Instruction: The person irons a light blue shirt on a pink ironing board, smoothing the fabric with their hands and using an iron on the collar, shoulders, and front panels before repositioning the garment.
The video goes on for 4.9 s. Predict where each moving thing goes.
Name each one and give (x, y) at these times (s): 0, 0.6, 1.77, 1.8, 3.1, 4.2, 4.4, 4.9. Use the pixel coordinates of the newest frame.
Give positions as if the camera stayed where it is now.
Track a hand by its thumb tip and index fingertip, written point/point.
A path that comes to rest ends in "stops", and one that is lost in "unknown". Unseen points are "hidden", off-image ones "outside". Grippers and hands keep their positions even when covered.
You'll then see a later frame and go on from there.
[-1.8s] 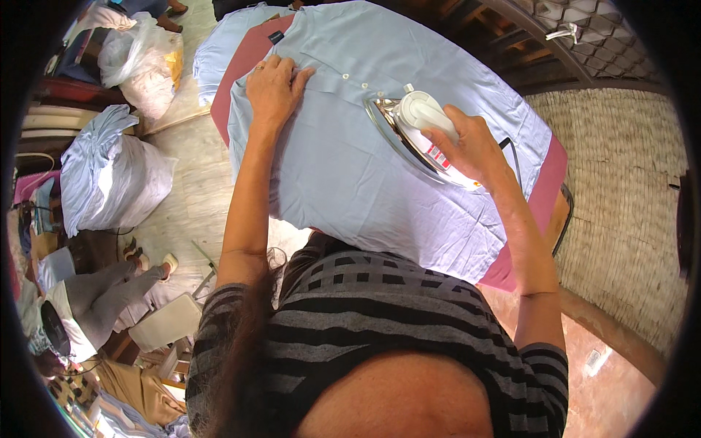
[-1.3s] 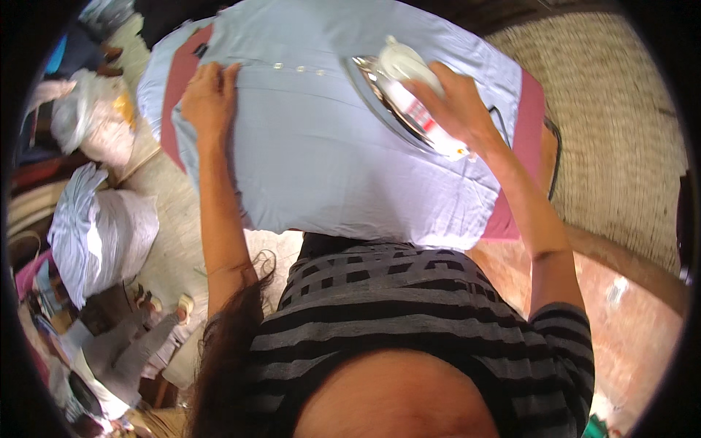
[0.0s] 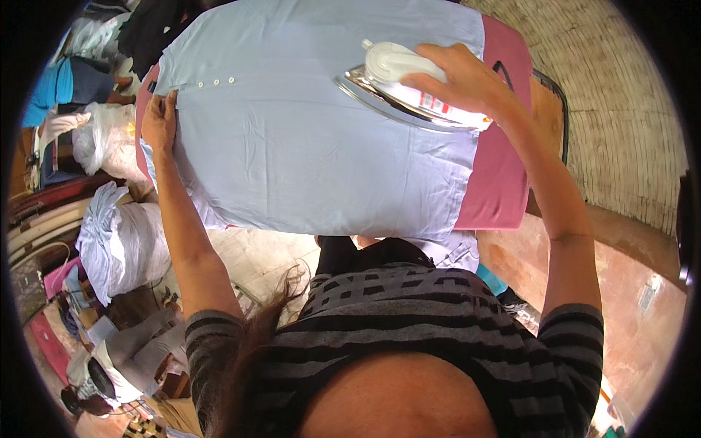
white electric iron: (414, 90) (456, 111) (490, 127) (493, 132) (560, 145) (562, 139) stops
light blue buttoned shirt: (312, 120) (312, 120) (312, 120) (312, 120) (312, 120) (324, 115) (305, 100) (320, 108)
left hand: (174, 94)/(167, 103) (345, 86)/(321, 53) (345, 90)/(322, 54) (345, 90)/(322, 54) (395, 93)/(394, 69) (473, 40)/(485, 43) (490, 34)/(503, 36) (478, 29)/(491, 30)
right hand: (402, 80)/(418, 74) (452, 92)/(465, 91) (499, 105)/(508, 107) (503, 112)/(510, 113) (571, 118)/(567, 129) (460, 166)/(487, 146) (443, 166)/(470, 150) (445, 168)/(455, 161)

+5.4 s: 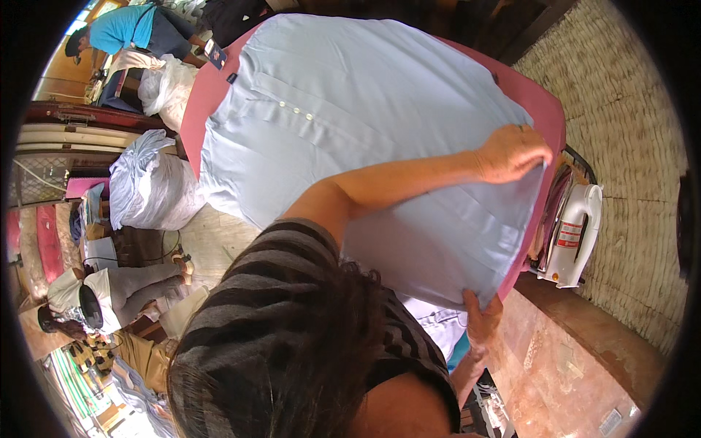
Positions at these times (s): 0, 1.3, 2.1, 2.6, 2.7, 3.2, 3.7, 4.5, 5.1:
white electric iron: (570, 232) (570, 232) (570, 232) (570, 232) (570, 232) (573, 225) (500, 198) (341, 64) (311, 38)
light blue buttoned shirt: (372, 148) (360, 144) (382, 160) (381, 146) stops
left hand: (540, 160)/(546, 162) (233, 139)/(226, 127) (301, 73)/(288, 47) (335, 112)/(324, 77) (357, 140)/(346, 100) (344, 125)/(332, 94) (292, 93)/(283, 88) (284, 34)/(275, 37) (288, 32)/(285, 32)
right hand: (469, 292)/(474, 283) (264, 55)/(264, 49) (508, 95)/(508, 83) (524, 191)/(531, 174) (559, 224)/(580, 212) (595, 213)/(589, 219) (539, 174)/(547, 180) (370, 48)/(396, 48) (324, 22)/(355, 22)

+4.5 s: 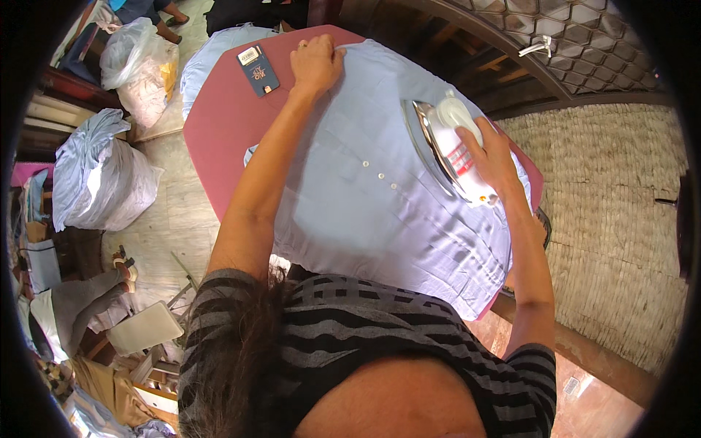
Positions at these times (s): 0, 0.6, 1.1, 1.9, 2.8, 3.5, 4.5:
white electric iron: (451, 148) (420, 99) (383, 61) (374, 76) (364, 63) (366, 98) (383, 136)
left hand: (344, 50)/(329, 47) (344, 47)/(336, 44) (317, 60)/(311, 57) (313, 61)/(306, 62) (308, 64)/(308, 57) (419, 220)/(421, 190) (300, 170)/(290, 155)
right hand: (457, 127)/(466, 128) (419, 74)/(433, 80) (377, 36)/(396, 43) (372, 54)/(392, 57) (353, 39)/(370, 38) (341, 59)/(352, 59) (371, 104)/(384, 95)

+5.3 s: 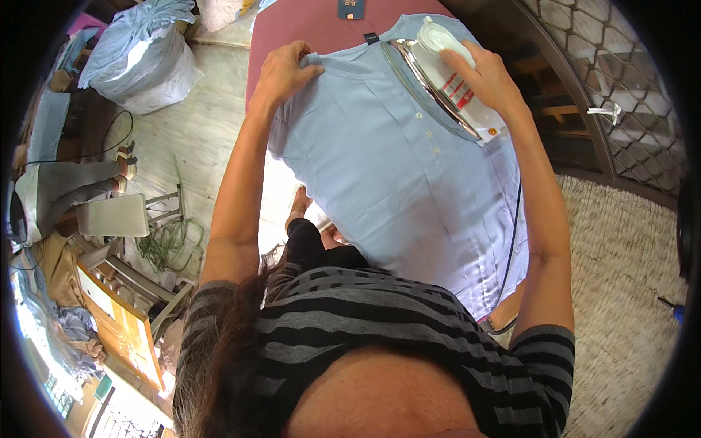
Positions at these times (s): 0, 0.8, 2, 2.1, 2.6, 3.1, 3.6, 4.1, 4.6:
white electric iron: (445, 83) (412, 232) (334, 120) (325, 114) (320, 120) (292, 88) (312, 108) (369, 161) (469, 103)
left hand: (322, 66)/(310, 51) (322, 69)/(325, 56) (286, 100)/(275, 111) (286, 103)/(274, 115) (278, 118)/(267, 126) (279, 124)/(268, 127) (259, 74)/(264, 78) (329, 67)/(323, 54) (385, 145)/(401, 129)
right hand: (445, 53)/(455, 58) (431, 218)/(439, 213) (335, 96)/(355, 100) (325, 90)/(347, 94) (320, 100)/(344, 102) (293, 74)/(315, 74) (316, 112)/(336, 110) (377, 178)/(389, 170) (485, 95)/(489, 104)

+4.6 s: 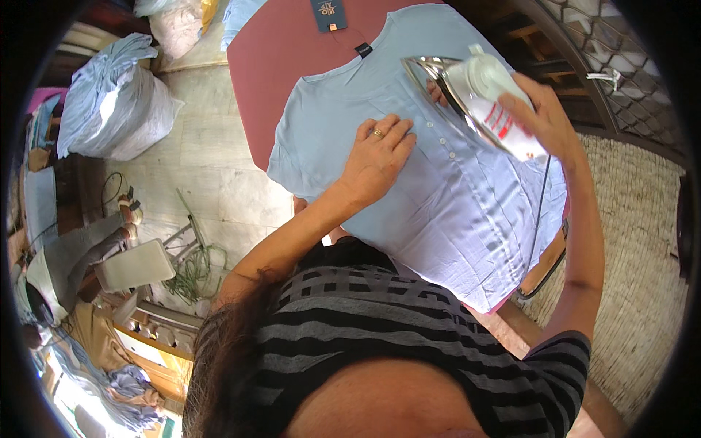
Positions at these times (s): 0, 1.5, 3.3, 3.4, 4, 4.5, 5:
white electric iron: (482, 105) (354, 85) (382, 190) (385, 195) (377, 191) (358, 168) (343, 153)
left hand: (401, 154)/(414, 135) (293, 107)/(278, 97) (327, 104)/(333, 97) (334, 105)/(341, 98) (352, 100)/(376, 96) (332, 102)/(348, 98) (330, 104)/(345, 100)
right hand: (499, 99)/(500, 101) (344, 76)/(367, 63) (382, 194)/(398, 206) (384, 196)/(400, 209) (379, 204)/(385, 215) (375, 158)/(365, 185) (366, 145)/(356, 174)

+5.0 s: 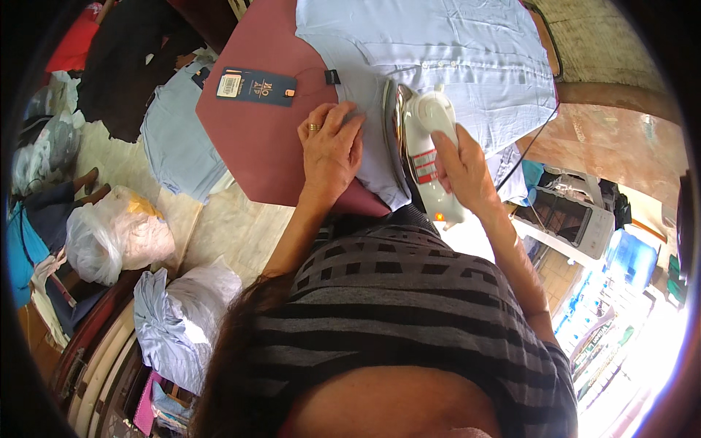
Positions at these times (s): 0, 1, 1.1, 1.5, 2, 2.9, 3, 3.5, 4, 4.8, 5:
white electric iron: (425, 151) (447, 160) (441, 137) (414, 103) (422, 99) (430, 110) (424, 105) (419, 102) (413, 94) (414, 98) (407, 94)
left hand: (356, 132)/(364, 119) (353, 131)/(362, 117) (353, 131)/(362, 117) (355, 128)/(357, 117) (325, 24)/(305, 28) (326, 22)/(306, 28) (326, 23)/(305, 28) (320, 23)/(305, 26) stops
right hand: (434, 133)/(443, 151) (464, 140)/(462, 157) (459, 119)/(460, 141) (424, 79)/(430, 100) (431, 69)/(431, 91) (452, 82)/(449, 104) (443, 80)/(440, 102) (441, 65)/(442, 92) (435, 55)/(436, 81) (436, 62)/(433, 88) (432, 60)/(429, 85)

